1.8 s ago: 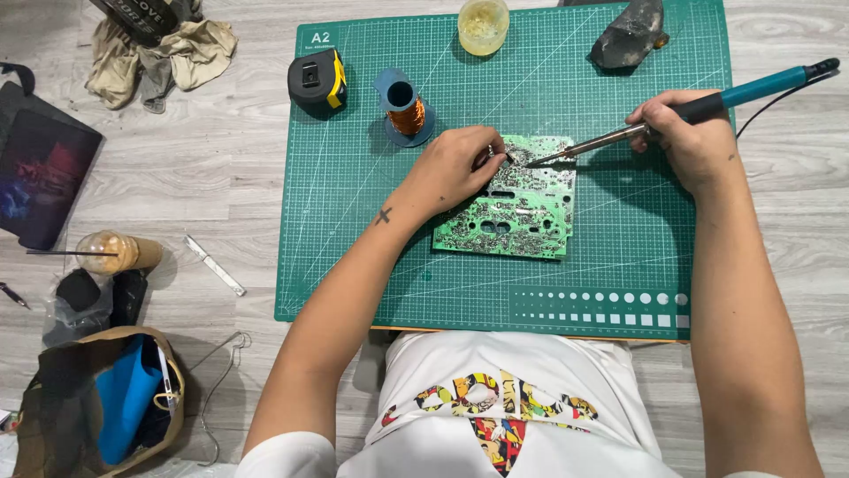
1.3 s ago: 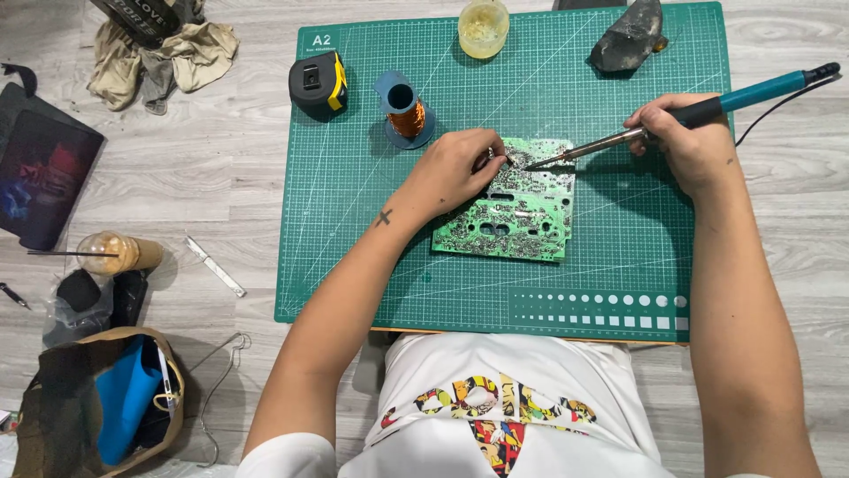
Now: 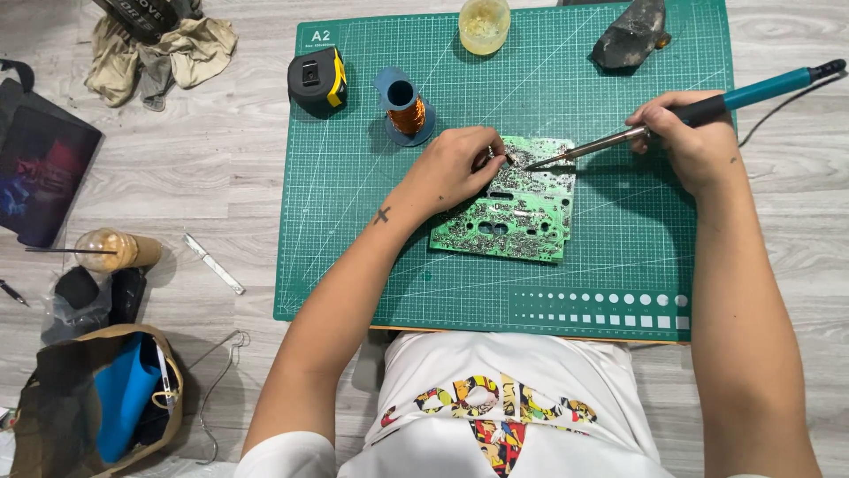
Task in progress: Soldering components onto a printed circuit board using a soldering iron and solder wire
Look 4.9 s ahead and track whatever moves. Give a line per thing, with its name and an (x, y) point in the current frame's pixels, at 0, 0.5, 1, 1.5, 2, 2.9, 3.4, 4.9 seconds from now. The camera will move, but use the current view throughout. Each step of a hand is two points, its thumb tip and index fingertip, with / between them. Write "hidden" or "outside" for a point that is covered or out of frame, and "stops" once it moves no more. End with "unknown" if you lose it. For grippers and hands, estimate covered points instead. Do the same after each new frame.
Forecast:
left hand: (498, 160)/(495, 154) (496, 161)/(493, 157) (497, 159)/(493, 156) (499, 158)/(495, 155) (500, 153)/(494, 151) (506, 182)/(506, 181) stops

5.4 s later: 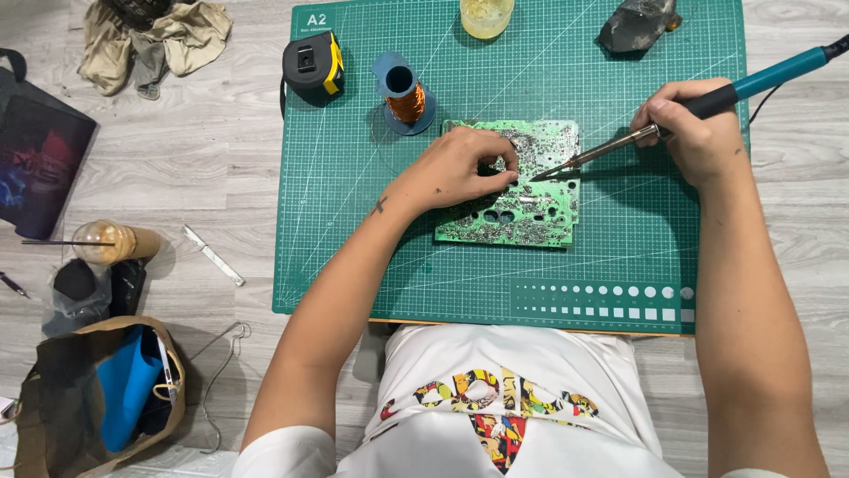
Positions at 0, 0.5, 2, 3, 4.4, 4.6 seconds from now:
left hand: (509, 177)/(508, 173) (501, 161)/(497, 158) (500, 174)/(498, 172) (514, 179)/(500, 173) stops

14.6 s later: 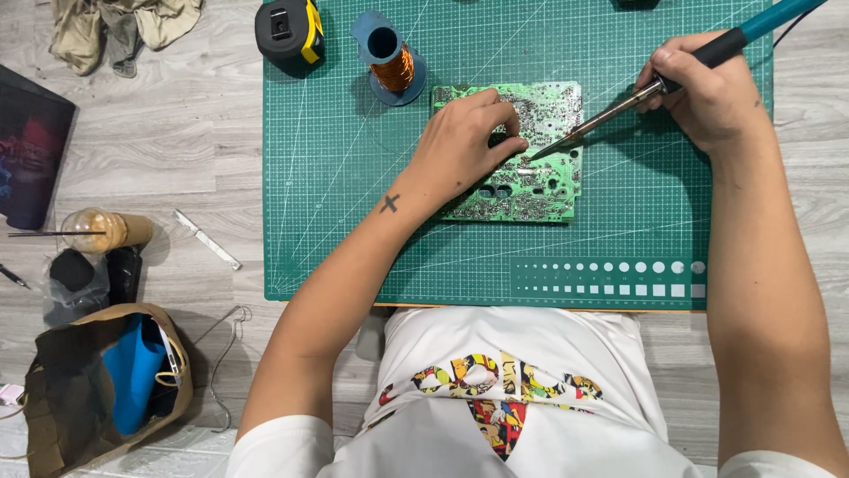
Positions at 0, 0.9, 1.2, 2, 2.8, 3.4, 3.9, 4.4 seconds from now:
left hand: (520, 143)/(504, 136) (522, 138)/(503, 134) (523, 138)/(502, 134) (523, 127)/(498, 127) (527, 129)/(501, 126) (526, 128)/(503, 117) (523, 118)/(504, 110) (522, 116)/(499, 116)

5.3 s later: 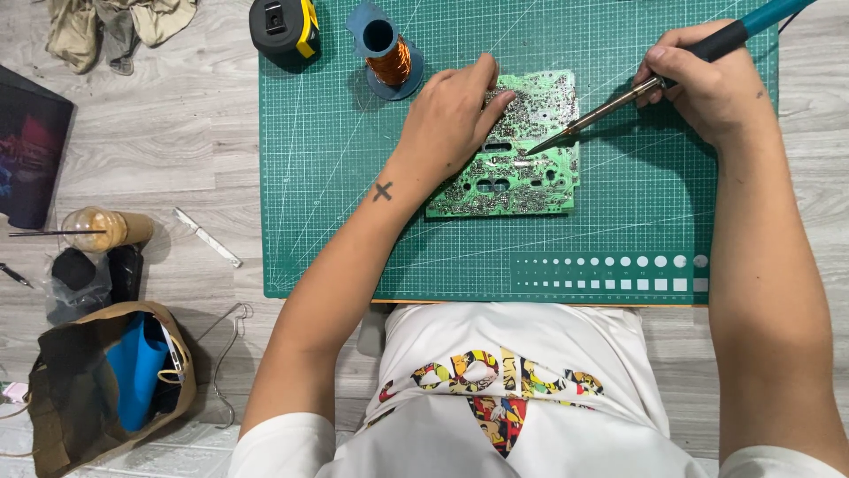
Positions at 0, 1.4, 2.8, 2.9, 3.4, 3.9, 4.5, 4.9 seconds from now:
soldering iron with teal and black handle: (698, 52) (697, 51) (704, 34) stops
left hand: (511, 91)/(488, 84) (514, 114)/(499, 107) (510, 123)/(508, 114) stops
right hand: (650, 55)/(640, 63) (647, 51)/(639, 59) (654, 33)/(645, 56) (652, 32)/(643, 55) (659, 27)/(652, 49) (659, 26)/(650, 45) (653, 32)/(641, 46) (658, 30)/(644, 47)

